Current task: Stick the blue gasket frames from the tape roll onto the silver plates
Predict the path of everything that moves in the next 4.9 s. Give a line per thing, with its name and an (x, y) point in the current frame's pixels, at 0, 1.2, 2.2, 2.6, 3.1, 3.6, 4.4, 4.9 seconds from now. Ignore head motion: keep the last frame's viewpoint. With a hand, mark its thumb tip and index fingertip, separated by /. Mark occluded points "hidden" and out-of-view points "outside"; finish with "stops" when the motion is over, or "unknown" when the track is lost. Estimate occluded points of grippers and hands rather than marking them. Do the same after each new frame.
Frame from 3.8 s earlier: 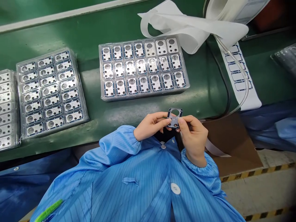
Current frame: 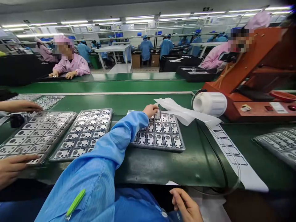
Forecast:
blue gasket frame: hidden hidden outside outside outside outside (211, 196) (206, 195)
white gasket tape strip: (231, 153) (231, 151) (247, 173) (243, 170) (240, 168) (230, 147) stops
left hand: (160, 108)/(160, 110) (181, 215)/(185, 210) outside/(226, 215) outside/(221, 215) outside/(221, 211) outside (167, 117)/(165, 112) (166, 120)/(165, 111)
right hand: (174, 191)/(169, 194) (218, 182)/(217, 186) outside outside outside outside (222, 212)/(222, 209) (217, 210)/(216, 206)

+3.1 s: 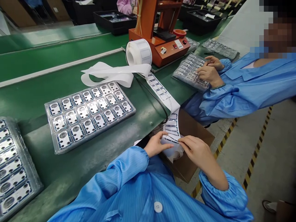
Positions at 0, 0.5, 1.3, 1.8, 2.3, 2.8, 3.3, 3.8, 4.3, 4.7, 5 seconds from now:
silver plate: (105, 89) (105, 89) (105, 89) (105, 92) (106, 93) (136, 141) stops
blue gasket frame: (172, 139) (174, 138) (160, 134) (157, 136) (156, 132) (143, 139) (139, 141) stops
white gasket tape strip: (168, 104) (160, 92) stops
left hand: (173, 147)/(168, 136) (165, 175)/(165, 157) (106, 91)/(102, 86) (108, 94)/(102, 85) (110, 96)/(109, 96) (135, 140)/(136, 138) (136, 141)/(138, 137) stops
right hand: (179, 142)/(177, 142) (184, 143)/(180, 138) (167, 139)/(166, 138) (165, 140)/(164, 139) (160, 136)/(160, 134) (146, 142)/(147, 141) (144, 145)/(143, 144) stops

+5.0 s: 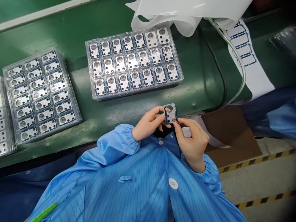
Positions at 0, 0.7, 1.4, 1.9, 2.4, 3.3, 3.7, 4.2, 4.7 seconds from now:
silver plate: (170, 113) (169, 113) (166, 110) (167, 111) (167, 110) (169, 114) (170, 118) (171, 119) (172, 121)
blue gasket frame: (171, 115) (169, 114) (167, 111) (167, 112) (167, 112) (169, 114) (170, 118) (171, 120) (172, 121)
left hand: (171, 114)/(172, 111) (171, 113)/(171, 111) (166, 110)/(166, 108) (168, 111)/(168, 109) (168, 110)/(168, 109) (169, 113)/(171, 110) (170, 117)/(174, 112) (171, 118)/(175, 113) (172, 120)/(177, 115)
right hand: (177, 123)/(175, 121) (174, 124)/(174, 121) (171, 127)/(172, 115) (173, 126)/(174, 115) (175, 126)/(174, 114) (181, 121)/(176, 118) (176, 121)/(176, 124) (177, 120)/(175, 124) (177, 118)/(175, 120)

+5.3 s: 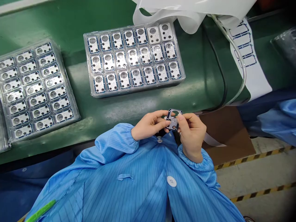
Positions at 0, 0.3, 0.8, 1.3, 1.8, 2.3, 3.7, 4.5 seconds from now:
silver plate: (174, 120) (174, 122) (166, 127) (175, 123) (172, 83) (148, 31) (151, 29) (151, 29)
blue gasket frame: (174, 120) (174, 122) (166, 128) (175, 124) (172, 84) (148, 31) (151, 29) (151, 29)
white gasket tape strip: (247, 57) (247, 57) (247, 57) (247, 57) (247, 57) (247, 57) (261, 76) (259, 77)
left hand: (174, 123)/(175, 114) (176, 122)/(177, 116) (174, 117)/(166, 122) (178, 131)/(168, 128) (174, 72)/(175, 72) (151, 23)/(150, 16) (217, 130)/(216, 109) (221, 122)/(225, 117)
right hand: (179, 116)/(177, 121) (178, 118)/(177, 124) (169, 122)/(170, 129) (182, 117)/(178, 124) (188, 118)/(175, 118) (219, 121)/(205, 121) (224, 130)/(219, 126) (234, 123)/(230, 122)

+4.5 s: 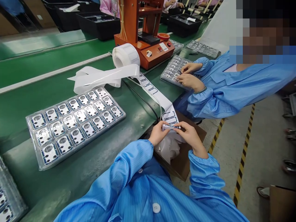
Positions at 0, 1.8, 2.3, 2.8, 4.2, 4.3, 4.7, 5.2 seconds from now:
silver plate: (101, 93) (101, 93) (101, 93) (99, 92) (126, 145) stops
blue gasket frame: (172, 126) (162, 127) (151, 138) (148, 137) (130, 145) stops
white gasket tape strip: (162, 101) (154, 94) stops
left hand: (169, 130)/(169, 126) (142, 169)/(144, 155) (104, 96)/(98, 89) (103, 95)/(98, 90) (123, 144)/(130, 143) stops
right hand: (174, 128)/(173, 127) (163, 132)/(164, 131) (153, 141)/(153, 141) (150, 141)/(151, 140) (134, 150)/(135, 149) stops

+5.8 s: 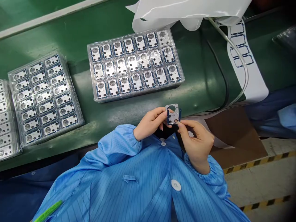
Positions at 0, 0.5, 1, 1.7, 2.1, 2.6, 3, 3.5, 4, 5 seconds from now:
blue gasket frame: (173, 115) (173, 115) (173, 115) (172, 114) (169, 112) (170, 112) (170, 113) (172, 114) (172, 116) (174, 120)
left hand: (172, 112)/(175, 113) (172, 111)/(175, 114) (173, 112)/(175, 114) (172, 111)/(174, 114) (168, 108)/(170, 109) (168, 109)/(171, 111) (168, 109)/(172, 111) (171, 110)/(173, 113) (172, 112)/(174, 115) (174, 116)/(178, 117)
right hand: (180, 124)/(178, 123) (179, 124)/(178, 123) (179, 124)/(178, 123) (177, 123)/(177, 122) (173, 126)/(173, 119) (178, 125)/(177, 117) (178, 125)/(177, 117) (182, 124)/(178, 117) (186, 117)/(179, 115) (181, 117)/(181, 111)

